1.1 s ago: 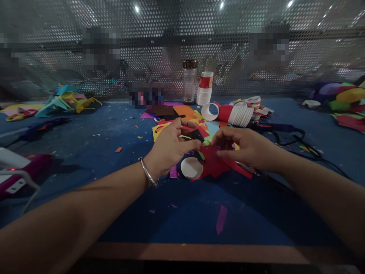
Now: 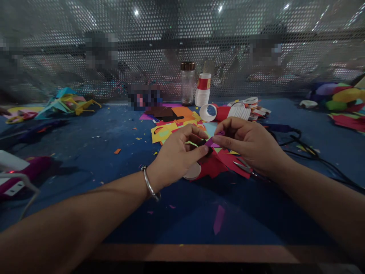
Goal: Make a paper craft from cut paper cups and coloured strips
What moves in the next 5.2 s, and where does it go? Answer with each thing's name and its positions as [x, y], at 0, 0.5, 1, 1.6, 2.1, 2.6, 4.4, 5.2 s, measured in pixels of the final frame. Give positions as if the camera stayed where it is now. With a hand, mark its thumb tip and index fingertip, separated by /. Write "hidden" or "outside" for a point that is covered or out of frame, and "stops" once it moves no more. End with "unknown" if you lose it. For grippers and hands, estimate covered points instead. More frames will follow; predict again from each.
small black paper piece: [204, 145] [205, 145] [204, 145] [204, 144] [202, 142] [202, 142] [195, 132] [196, 134]
purple paper strip: [212, 141] [213, 141] [216, 140] [217, 140] [215, 137] [213, 138] [188, 126] [185, 129]
blue hot glue gun: [279, 128] [279, 128] [279, 128] [279, 128] [279, 128] [279, 128] [287, 118] [341, 54]
left hand: [210, 149]/[205, 140] [210, 150]/[205, 141] [211, 151]/[206, 140] [211, 150]/[204, 139] [209, 151]/[203, 136] [205, 151]/[204, 137] [206, 142]/[195, 130] [200, 144]/[196, 126]
right hand: [208, 141]/[216, 137] [206, 144]/[215, 138] [203, 149]/[211, 147] [204, 151]/[211, 148] [207, 148]/[212, 145] [207, 148]/[211, 145] [280, 118]/[282, 120] [348, 70]/[297, 80]

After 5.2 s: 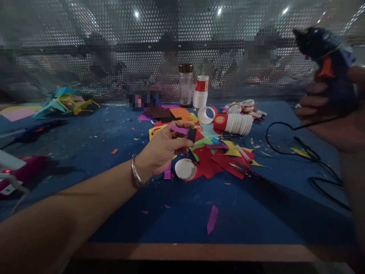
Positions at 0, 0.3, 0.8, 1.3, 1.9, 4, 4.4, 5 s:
blue hot glue gun: [328, 61] [308, 79] [272, 113] [255, 119] [240, 125] hidden [274, 136] [269, 135]
left hand: [195, 145]/[191, 127] [196, 142]/[191, 134] [196, 139]/[189, 134] [196, 141]/[186, 138] [196, 141]/[187, 138] [194, 139]/[182, 133] [195, 141]/[184, 133] [193, 142]/[185, 132]

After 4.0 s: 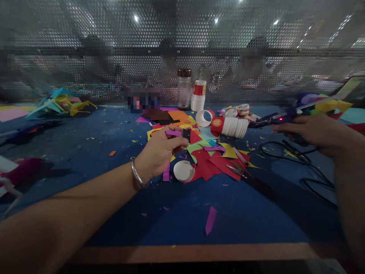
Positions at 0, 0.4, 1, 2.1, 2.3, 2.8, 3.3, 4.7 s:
left hand: [193, 141]/[181, 135] [193, 143]/[183, 135] [191, 144]/[184, 135] [195, 147]/[189, 135] [197, 149]/[189, 138] [196, 146]/[189, 140] stops

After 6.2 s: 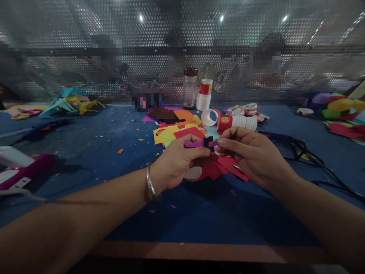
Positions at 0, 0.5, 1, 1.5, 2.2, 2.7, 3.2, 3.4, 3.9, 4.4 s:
small black paper piece: [208, 142] [209, 142] [208, 142] [209, 142] [209, 141] [212, 147] [211, 145] [210, 148] [206, 150] [210, 148]
purple paper strip: [194, 144] [195, 145] [194, 145] [194, 144] [195, 144] [198, 150] [199, 150] stops
left hand: [213, 151]/[203, 144] [216, 151]/[204, 142] [216, 149]/[204, 143] [218, 149]/[206, 145] [218, 148]/[205, 146] [205, 148]/[217, 139] [219, 145]/[212, 146] [216, 147]/[209, 148] [212, 141]/[205, 146] [201, 188]/[197, 144]
right hand: [216, 140]/[223, 140] [215, 140]/[223, 141] [215, 140]/[225, 141] [210, 148]/[218, 143] [211, 147]/[219, 144] [220, 141]/[226, 143] [217, 145]/[223, 141] [214, 148]/[220, 144] [212, 149]/[217, 147] [213, 150]/[221, 147]

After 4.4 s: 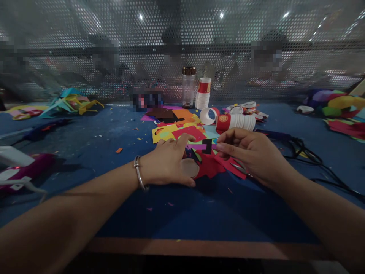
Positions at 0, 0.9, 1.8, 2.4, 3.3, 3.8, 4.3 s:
small black paper piece: [207, 146] [204, 149] [205, 149] [203, 155] [200, 164] stops
purple paper strip: [196, 146] [194, 146] [193, 141] [192, 152] [190, 160] [188, 165] [188, 165]
purple paper strip: [215, 147] [213, 150] [213, 152] [211, 157] [210, 162] [209, 165] [209, 165]
white cut paper cup base: [190, 168] [200, 157] [202, 153] [203, 155] [197, 165] stops
left hand: [198, 186]/[195, 143] [203, 169]/[200, 121] [208, 165]/[215, 122] [203, 167]/[220, 132] [205, 173]/[212, 157] unknown
right hand: [210, 148]/[218, 145] [217, 152]/[211, 151] [214, 151]/[214, 149] [214, 158]/[211, 149] [219, 145]/[220, 145] stops

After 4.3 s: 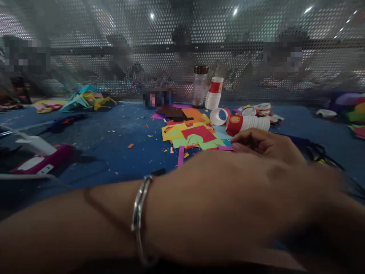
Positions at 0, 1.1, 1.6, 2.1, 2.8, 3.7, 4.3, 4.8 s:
orange paper sheet: [192, 114] [192, 114] [192, 114] [194, 113] [196, 111] [252, 109] [250, 128] [239, 144]
left hand: [204, 213]/[219, 204] [183, 124]/[181, 119] unknown
right hand: [230, 146]/[231, 147] [238, 138]/[240, 142] [238, 141]/[238, 144] [237, 142]/[236, 144] [237, 142]/[235, 145] [242, 127]/[241, 141] [237, 135]/[239, 142] [228, 147]/[235, 151]

